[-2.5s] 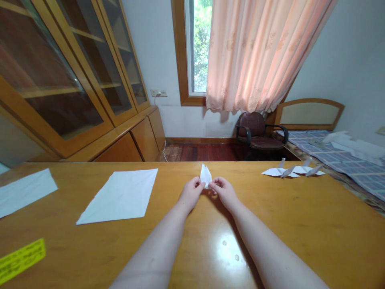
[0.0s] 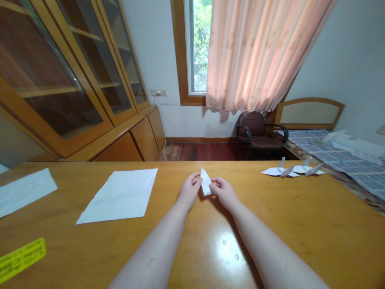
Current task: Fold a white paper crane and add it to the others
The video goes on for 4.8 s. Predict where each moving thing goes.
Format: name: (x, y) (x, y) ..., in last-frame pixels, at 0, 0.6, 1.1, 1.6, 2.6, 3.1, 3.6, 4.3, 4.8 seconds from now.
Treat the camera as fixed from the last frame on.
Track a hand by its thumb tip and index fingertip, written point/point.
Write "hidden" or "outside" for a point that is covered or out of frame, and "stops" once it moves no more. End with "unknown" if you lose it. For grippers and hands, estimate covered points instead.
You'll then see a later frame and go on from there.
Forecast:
left hand: (203, 179)/(203, 175) (203, 179)/(202, 180) (203, 179)/(203, 180) (203, 179)/(203, 180) (205, 180)/(204, 181) (203, 179)/(203, 180) (202, 178)/(201, 178) (203, 178)/(204, 180) (201, 178)/(198, 166)
right hand: (209, 185)/(208, 184) (207, 190)/(206, 189) (205, 193)/(206, 196) (205, 192)/(205, 195) (204, 197)/(204, 198) (204, 191)/(204, 197) (205, 188)/(204, 196) (208, 184)/(206, 191) (208, 185)/(208, 190)

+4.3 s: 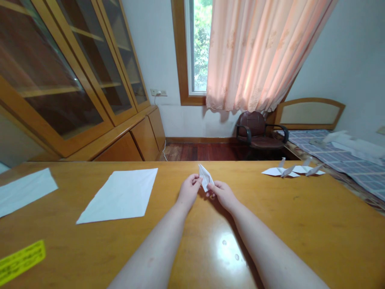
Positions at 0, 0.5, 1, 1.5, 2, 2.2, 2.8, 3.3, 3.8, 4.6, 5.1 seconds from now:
left hand: (204, 178)/(204, 180) (201, 177)/(198, 166) (201, 178)/(199, 167) (200, 178)/(198, 168) (199, 178)/(197, 171) (199, 179)/(196, 173) (197, 177)/(198, 174) stops

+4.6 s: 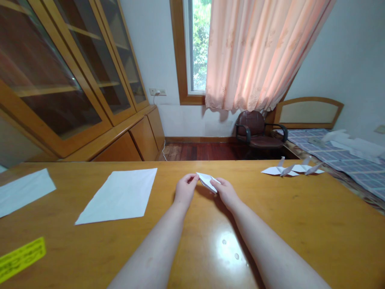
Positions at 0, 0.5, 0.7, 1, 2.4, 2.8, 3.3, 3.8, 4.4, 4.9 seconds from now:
left hand: (198, 176)/(200, 178) (198, 177)/(199, 175) (198, 176)/(198, 176) (198, 177)/(198, 176) (197, 175)/(198, 174) (203, 181)/(200, 171) (207, 184)/(205, 176) (208, 184)/(209, 181) (205, 183)/(206, 180) (206, 183)/(208, 182)

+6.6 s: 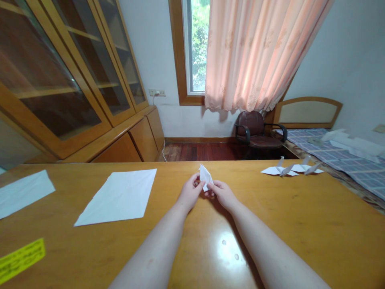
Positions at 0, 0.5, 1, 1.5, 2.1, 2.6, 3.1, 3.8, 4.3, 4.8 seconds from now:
left hand: (205, 182)/(205, 175) (205, 182)/(205, 174) (205, 182)/(205, 174) (205, 182)/(206, 177) (207, 185)/(208, 183) (207, 184)/(210, 184) (206, 186)/(208, 180) (204, 185)/(207, 183) (202, 185)/(206, 185) (207, 184)/(202, 183)

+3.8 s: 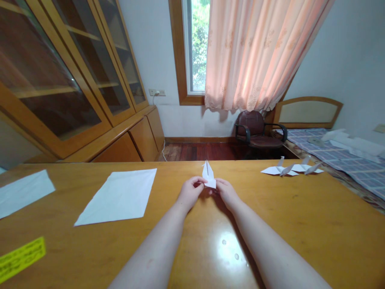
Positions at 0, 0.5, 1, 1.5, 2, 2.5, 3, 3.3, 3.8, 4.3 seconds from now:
left hand: (204, 185)/(207, 183) (202, 184)/(206, 185) (207, 184)/(202, 183) (205, 183)/(202, 182) (205, 184)/(202, 185) (207, 182)/(210, 188) (206, 184)/(206, 174) (206, 184)/(205, 174) (207, 185)/(207, 179) (206, 183)/(205, 177)

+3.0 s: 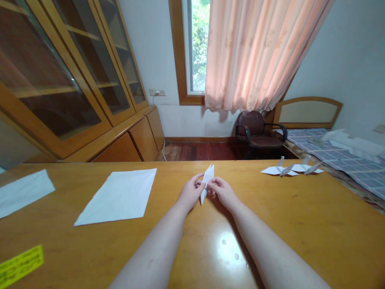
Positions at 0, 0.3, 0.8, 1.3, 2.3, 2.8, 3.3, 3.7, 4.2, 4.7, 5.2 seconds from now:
left hand: (206, 184)/(205, 174) (206, 184)/(205, 173) (206, 185)/(207, 179) (205, 183)/(205, 177) (204, 183)/(203, 182) (204, 182)/(202, 183) (206, 184)/(202, 183) (206, 184)/(200, 182) (207, 184)/(200, 181) (204, 180)/(204, 179) (200, 177)/(200, 177)
right hand: (208, 183)/(210, 187) (208, 184)/(211, 188) (206, 187)/(208, 191) (208, 185)/(214, 182) (210, 184)/(210, 183) (212, 185)/(207, 183) (212, 184)/(208, 183) (209, 184)/(210, 180) (209, 184)/(211, 184) (212, 180)/(211, 183) (214, 178)/(213, 178)

